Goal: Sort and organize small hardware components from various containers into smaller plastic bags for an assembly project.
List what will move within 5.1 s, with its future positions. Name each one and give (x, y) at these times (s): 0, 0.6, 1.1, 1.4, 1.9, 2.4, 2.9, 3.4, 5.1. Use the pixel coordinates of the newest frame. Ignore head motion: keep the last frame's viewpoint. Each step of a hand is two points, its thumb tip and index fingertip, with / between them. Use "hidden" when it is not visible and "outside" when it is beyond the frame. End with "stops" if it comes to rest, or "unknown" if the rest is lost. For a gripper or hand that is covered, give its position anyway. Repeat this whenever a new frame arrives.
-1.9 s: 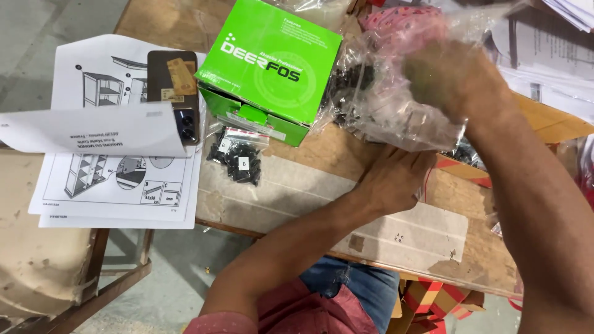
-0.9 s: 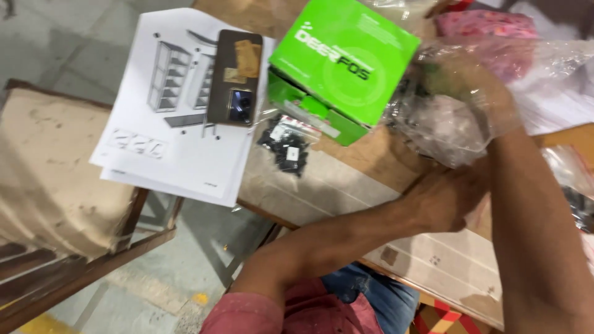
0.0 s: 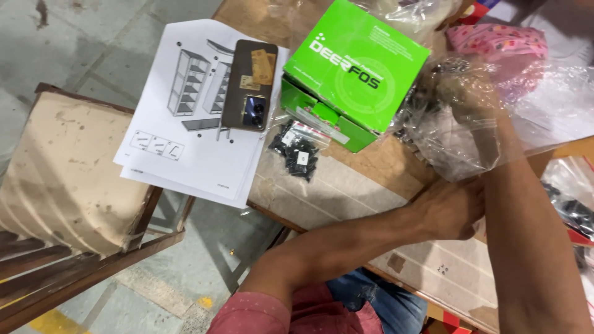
small clear zip bag with red stripe: (480, 220) (475, 220) (475, 218) (475, 218) (450, 224) (467, 225) (460, 227) (472, 226) (465, 223)
handful of small black screws: hidden (465, 95) (518, 198) (557, 275) (519, 275) (514, 260) (530, 267) (521, 267) (520, 259)
large clear zip bag of black screws: (455, 111) (455, 114) (472, 128) (479, 152) stops
left hand: (472, 220)/(490, 199) (472, 204)/(486, 189) (474, 225)/(507, 208) (467, 229)/(491, 189) (450, 228)/(462, 205) (474, 237)/(480, 223) (465, 233)/(479, 217) (487, 225)/(476, 219) (473, 230)/(478, 217)
right hand: (425, 86)/(426, 76) (479, 63)/(459, 69) (593, 127)/(573, 131) (589, 268)/(553, 260) (538, 260)/(510, 261) (523, 251)/(503, 242) (498, 241)/(501, 216) (531, 249)/(508, 236) (532, 240)/(507, 232)

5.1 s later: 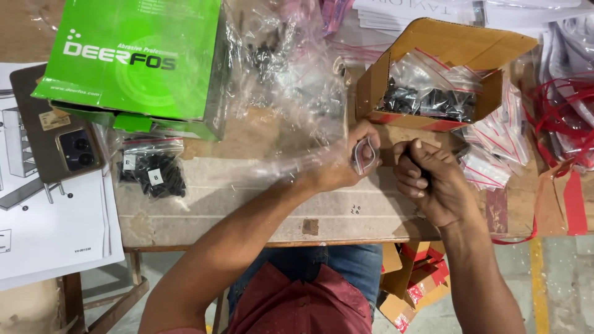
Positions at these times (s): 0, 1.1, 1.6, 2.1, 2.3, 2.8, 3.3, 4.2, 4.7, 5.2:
small clear zip bag with red stripe: (365, 155) (362, 148) (362, 135) (360, 166) (362, 175) (371, 159) (354, 138) (363, 162) (363, 158) (357, 145)
handful of small black screws: (417, 167) (419, 167) (405, 171) (408, 176) (407, 175) (409, 176) (419, 175) (417, 160) (424, 162) (408, 171)
left hand: (375, 158)/(373, 144) (384, 161)/(376, 143) (355, 114)/(382, 136) (386, 190)/(379, 150) (389, 191)/(374, 154) (394, 172)/(383, 126) (367, 120)/(370, 100) (389, 173)/(385, 123) (392, 181)/(386, 123) (390, 168)/(381, 111)
right hand: (419, 144)/(398, 147) (424, 134)/(392, 137) (414, 149)/(391, 141) (419, 148)/(393, 163) (416, 149)/(392, 163) (417, 155)/(395, 166) (426, 150)/(395, 156) (390, 158)/(388, 155) (421, 129)/(389, 140) (427, 166)/(400, 147)

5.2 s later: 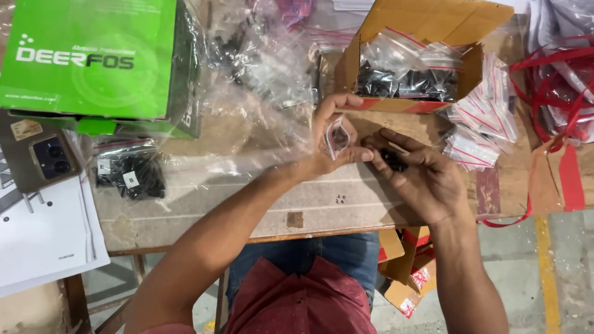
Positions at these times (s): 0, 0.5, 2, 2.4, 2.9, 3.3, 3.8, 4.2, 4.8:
small clear zip bag with red stripe: (338, 136) (342, 140) (343, 146) (341, 144) (337, 145) (341, 148) (338, 151) (336, 147) (340, 143)
handful of small black screws: (393, 160) (398, 157) hidden (400, 147) hidden hidden hidden hidden (401, 155)
left hand: (371, 157)/(360, 100) (374, 160)/(361, 103) (370, 168)/(366, 115) (370, 166)/(365, 119) (367, 163)/(360, 116) (367, 166)/(361, 112) (367, 172)/(360, 113) (369, 170)/(360, 113) (369, 167)/(364, 113)
right hand: (410, 153)/(383, 135) (401, 142)/(385, 139) (369, 129)/(353, 125) (405, 134)/(384, 123) (384, 128)/(355, 131) (343, 141)/(333, 124) (342, 142)/(341, 146) (347, 140)/(342, 146) (401, 148)/(387, 125)

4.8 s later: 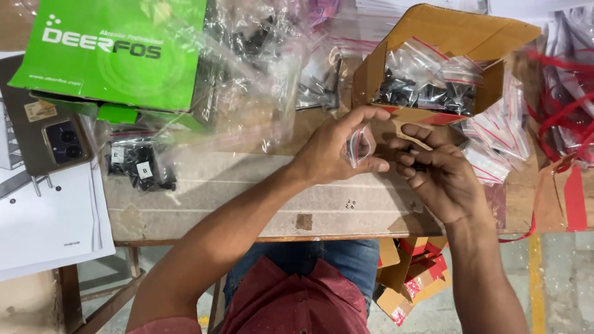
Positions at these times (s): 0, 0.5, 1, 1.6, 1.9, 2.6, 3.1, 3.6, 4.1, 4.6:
handful of small black screws: (418, 161) (410, 155) (403, 151) hidden hidden (413, 153) (405, 153) (406, 150) (413, 144) hidden
left hand: (387, 171)/(385, 117) (388, 172)/(389, 118) (387, 175)/(389, 119) (379, 170)/(379, 149) (379, 168)/(385, 137) (383, 169)/(378, 137) (385, 172)/(379, 138) (384, 173)/(381, 139) (384, 171)/(379, 143) (376, 164)/(388, 136)
right hand: (419, 155)/(406, 131) (417, 141)/(401, 124) (412, 144)/(395, 125) (392, 143)/(374, 143) (393, 143)/(374, 125) (419, 150)/(405, 129) (416, 141)/(400, 124) (417, 138)/(399, 126) (437, 121)/(399, 139) (393, 130)/(365, 143)

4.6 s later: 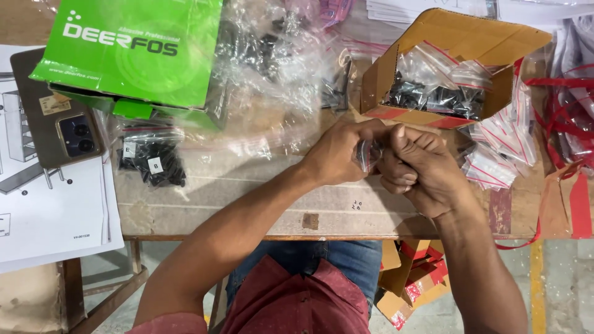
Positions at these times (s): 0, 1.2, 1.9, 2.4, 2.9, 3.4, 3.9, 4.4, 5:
small clear zip bag with red stripe: (368, 155) (364, 139) (361, 126) (353, 153) (396, 126) (391, 149) (393, 137) (393, 130) (372, 154)
large clear zip bag of black screws: (260, 74) (260, 74) (273, 78) (281, 84) stops
left hand: (381, 163)/(394, 134) (386, 152)/(384, 128) (387, 150)/(393, 122) (360, 123)/(403, 104) (381, 154)/(378, 130) (383, 161)/(386, 140) (380, 144)/(383, 133) (379, 147)/(381, 132) (378, 163)/(376, 137)
right hand: (400, 129)/(371, 141) (209, 37)/(154, 22) (315, 1)/outside (359, 171)/(360, 154) (401, 139)/(408, 120) (396, 148)/(398, 138) (412, 141)/(405, 145) (401, 148)/(404, 140) (387, 157)/(392, 143)

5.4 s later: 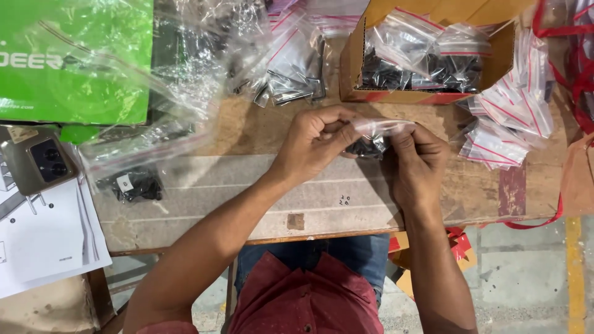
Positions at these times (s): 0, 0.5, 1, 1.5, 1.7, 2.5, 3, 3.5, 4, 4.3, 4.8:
left hand: (359, 132)/(366, 121) (354, 124)/(364, 122) (362, 141)/(365, 116) (363, 143)/(365, 118) (364, 143)/(365, 119) (368, 151)/(372, 123) (370, 159)/(374, 131) (370, 157)/(375, 135) (367, 146)/(376, 134) (364, 160)/(376, 132) (369, 160)/(376, 131)
right hand: (397, 130)/(386, 134) (386, 132)/(383, 132) (396, 126)/(385, 133) (399, 127)/(389, 139) (399, 127)/(389, 139) (397, 129)/(396, 130) (400, 127)/(400, 137) (401, 126)/(401, 139) (405, 125)/(406, 134) (406, 125)/(407, 138) (406, 125)/(405, 139)

